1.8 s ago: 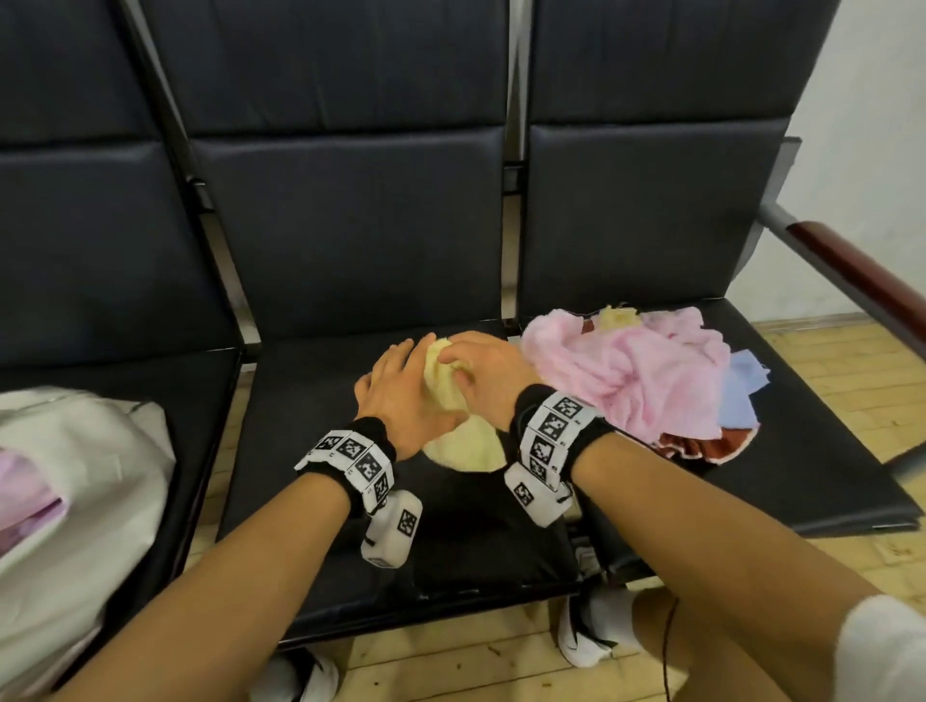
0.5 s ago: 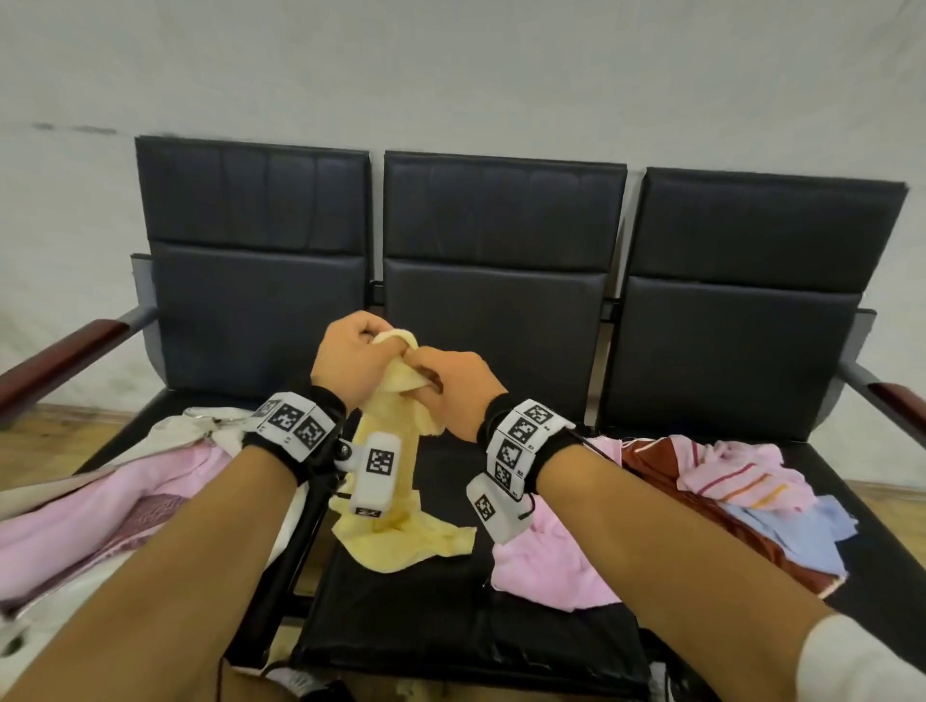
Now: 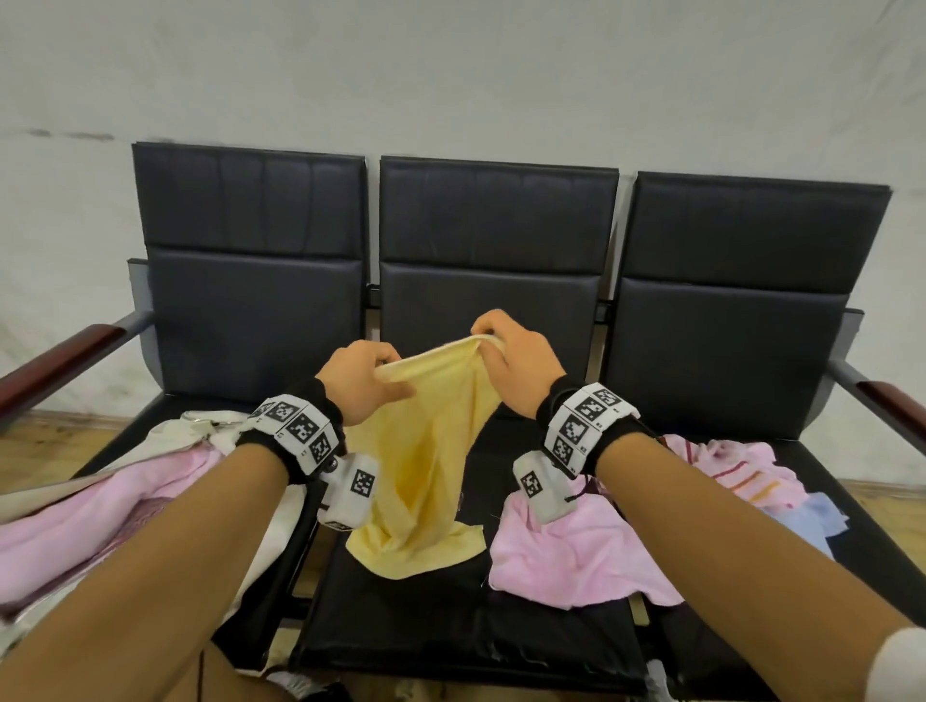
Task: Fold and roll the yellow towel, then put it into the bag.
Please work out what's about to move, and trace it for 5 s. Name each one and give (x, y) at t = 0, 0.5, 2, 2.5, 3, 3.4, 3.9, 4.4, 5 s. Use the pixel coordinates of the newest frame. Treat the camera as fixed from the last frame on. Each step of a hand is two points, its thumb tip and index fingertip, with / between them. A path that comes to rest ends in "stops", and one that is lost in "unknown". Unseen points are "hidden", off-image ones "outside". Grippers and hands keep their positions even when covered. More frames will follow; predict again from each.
yellow towel: (420, 460) (451, 456) (470, 444) (474, 533) (472, 544) (465, 540) stops
left hand: (418, 391)/(402, 381) (381, 361)/(375, 366) (383, 412)/(381, 417) (374, 616)/(364, 630) (358, 638)/(358, 652) (345, 618)/(342, 631) (403, 644)/(400, 626) (392, 629)/(394, 622) (403, 626)/(408, 616)
right hand: (483, 341)/(474, 344) (569, 383)/(553, 389) (573, 400)/(566, 406) (575, 621)/(567, 619) (572, 638)/(569, 625) (549, 616)/(555, 619) (509, 644)/(508, 629) (535, 646)/(518, 634) (530, 645)/(517, 633)

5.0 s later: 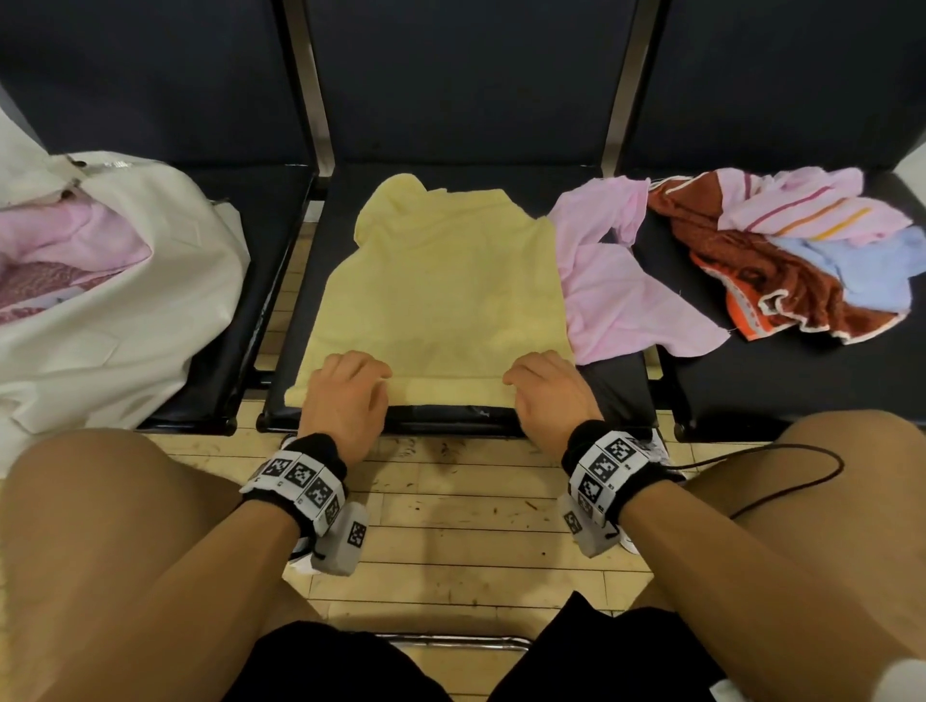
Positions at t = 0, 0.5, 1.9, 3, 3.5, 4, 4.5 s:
yellow towel: (441, 297) (443, 289) (439, 302) (442, 317) (438, 331) stops
left hand: (378, 390)/(385, 381) (384, 384)/(388, 378) (405, 395)/(398, 392) (420, 411)/(414, 398) (383, 387)/(377, 371) (404, 415)/(405, 397) (364, 390)/(361, 363)
right hand: (526, 402)/(511, 391) (523, 391)/(507, 380) (509, 416)/(503, 403) (508, 422)/(499, 401) (528, 391)/(518, 378) (525, 407)/(512, 389) (527, 381)/(522, 361)

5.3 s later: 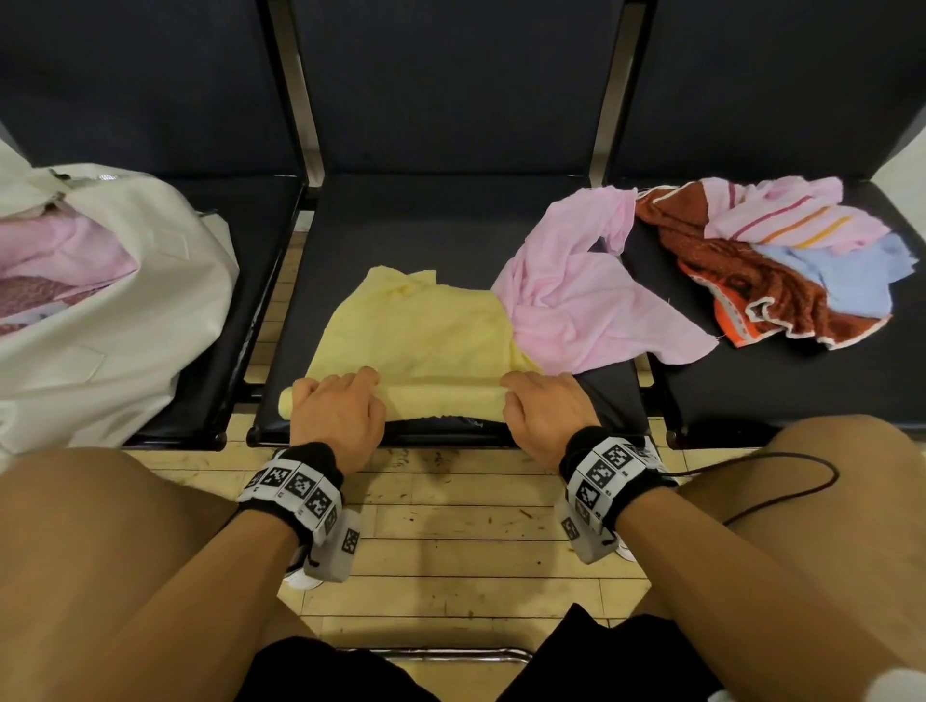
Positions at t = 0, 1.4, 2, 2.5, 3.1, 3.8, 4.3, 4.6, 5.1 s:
yellow towel: (420, 352) (414, 355) (419, 369) (419, 363) (428, 373) (440, 365) (421, 275) (402, 180) (443, 259)
left hand: (370, 395)/(373, 385) (367, 433)/(382, 386) (354, 413)/(357, 389) (396, 422)/(386, 402) (370, 398)/(360, 391) (354, 400)/(357, 379) (260, 231)/(269, 216) (196, 107)/(208, 95) (295, 282)/(301, 245)
right hand: (510, 395)/(504, 385) (530, 426)/(505, 377) (524, 401)/(517, 390) (503, 430)/(496, 404) (536, 405)/(518, 381) (561, 401)/(545, 372) (561, 244)/(573, 239) (610, 77)/(609, 70) (595, 269)/(582, 245)

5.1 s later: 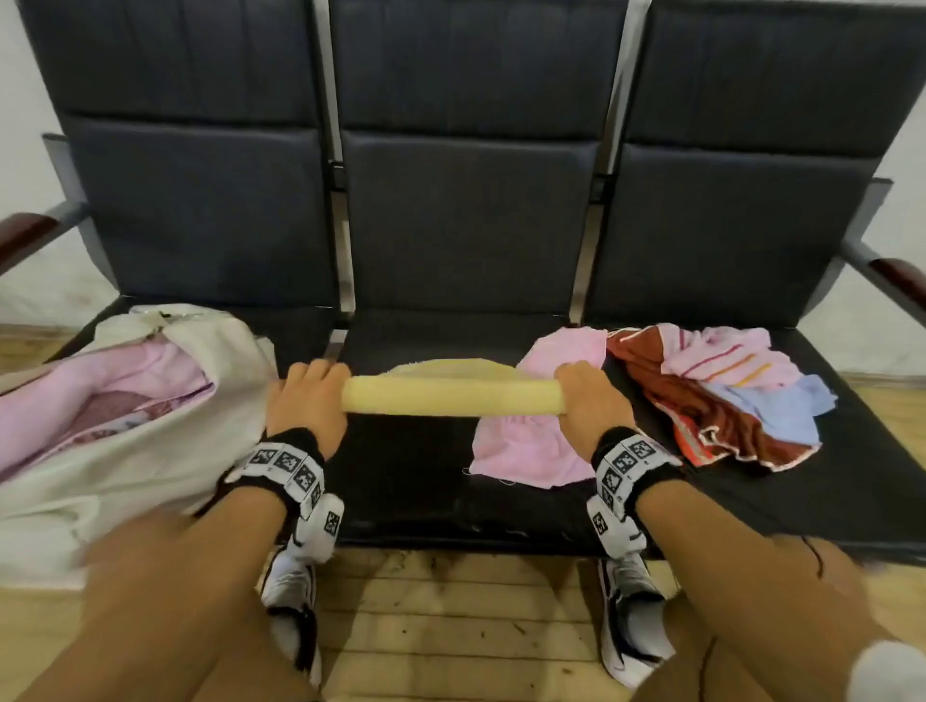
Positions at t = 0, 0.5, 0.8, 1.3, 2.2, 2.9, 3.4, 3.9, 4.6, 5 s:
yellow towel: (453, 391) (439, 457) (440, 455) (436, 453) (434, 456) (431, 476) (434, 485) (439, 499) (446, 510) (449, 502)
left hand: (338, 405)/(345, 376) (339, 526)/(343, 504) (356, 528)/(369, 482) (396, 514)/(400, 493) (393, 505)/(396, 486) (386, 506)/(394, 499) (398, 510)/(397, 495) (398, 501)/(396, 502) (403, 518)/(385, 504) (390, 521)/(402, 496)
right hand: (569, 402)/(559, 383) (544, 510)/(533, 514) (550, 492)/(540, 463) (516, 513)/(498, 490) (509, 512)/(492, 489) (512, 513)/(495, 506) (501, 505)/(491, 499) (509, 518)/(492, 510) (506, 511)/(503, 502) (508, 519)/(494, 509)

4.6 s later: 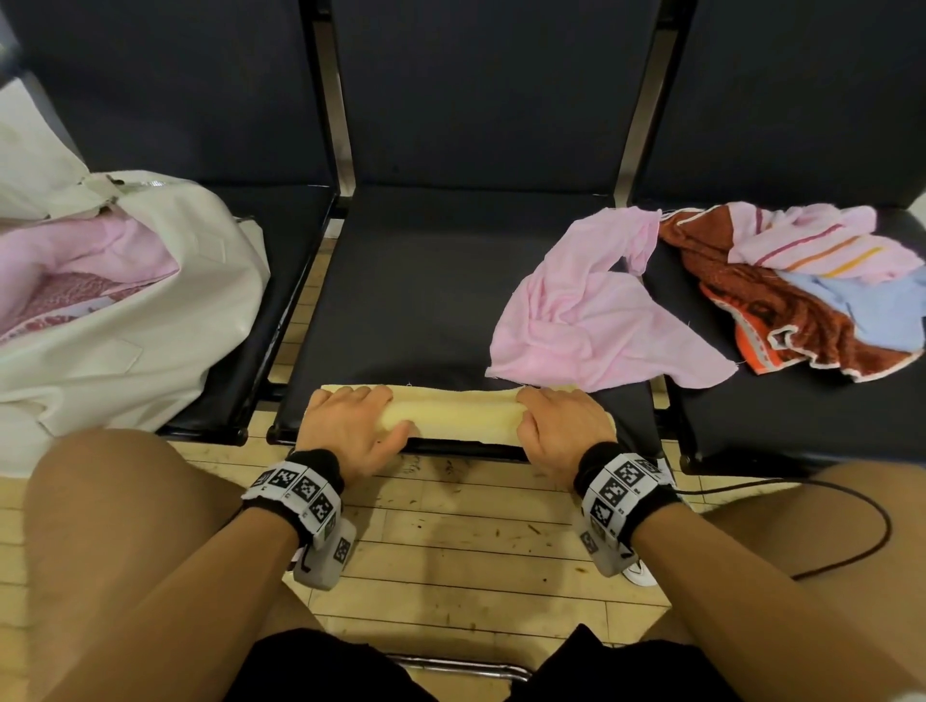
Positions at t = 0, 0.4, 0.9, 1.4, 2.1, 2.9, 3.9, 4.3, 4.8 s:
yellow towel: (456, 414) (459, 406) (459, 403) (460, 410) (437, 396) (184, 239) (17, 266) (67, 290) (100, 284)
cream-white bag: (124, 304) (124, 304) (124, 304) (124, 304) (124, 304) (124, 304) (124, 304) (124, 304) (98, 327)
left hand: (406, 422)/(388, 406) (394, 425)/(406, 398) (419, 423)/(395, 384) (420, 432)/(397, 396) (410, 396)/(365, 393) (145, 252)/(114, 264) (43, 331)/(15, 293) (72, 331)/(62, 303) (86, 358)/(74, 314)
right hand: (525, 418)/(523, 408) (527, 426)/(511, 415) (507, 424)/(520, 400) (514, 432)/(520, 398) (502, 392)/(506, 381) (246, 209)/(269, 204) outside/(18, 303) (96, 264)/(103, 269) (108, 315)/(175, 293)

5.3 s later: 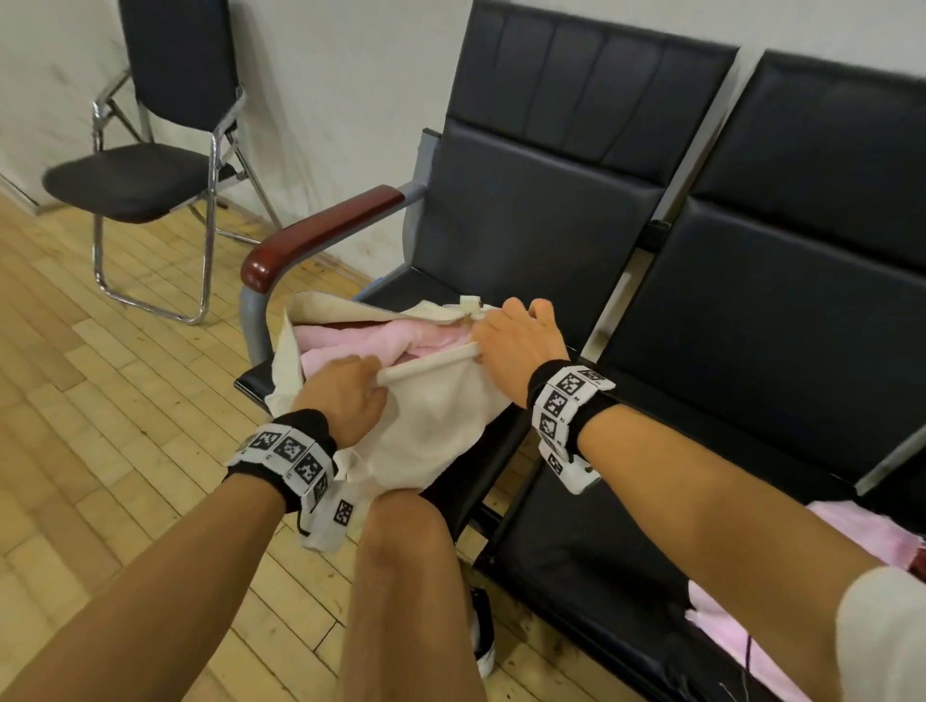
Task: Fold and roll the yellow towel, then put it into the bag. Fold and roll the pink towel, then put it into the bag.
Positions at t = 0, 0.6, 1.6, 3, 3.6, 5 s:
plain pink towel: (825, 579) (825, 579) (768, 596) (671, 536) (676, 513) (688, 527)
cream-white bag: (398, 394) (417, 408) (531, 433) stops
left hand: (384, 387)/(374, 386) (410, 370)/(387, 385) (792, 505)/(781, 472) (697, 495)/(695, 468) (699, 457)/(701, 443) (817, 499)/(817, 476)
right hand: (484, 344)/(482, 341) (481, 372)/(486, 358) (842, 566)/(841, 525) (867, 593)/(857, 580) (881, 524)/(891, 520) (882, 534)/(865, 531)

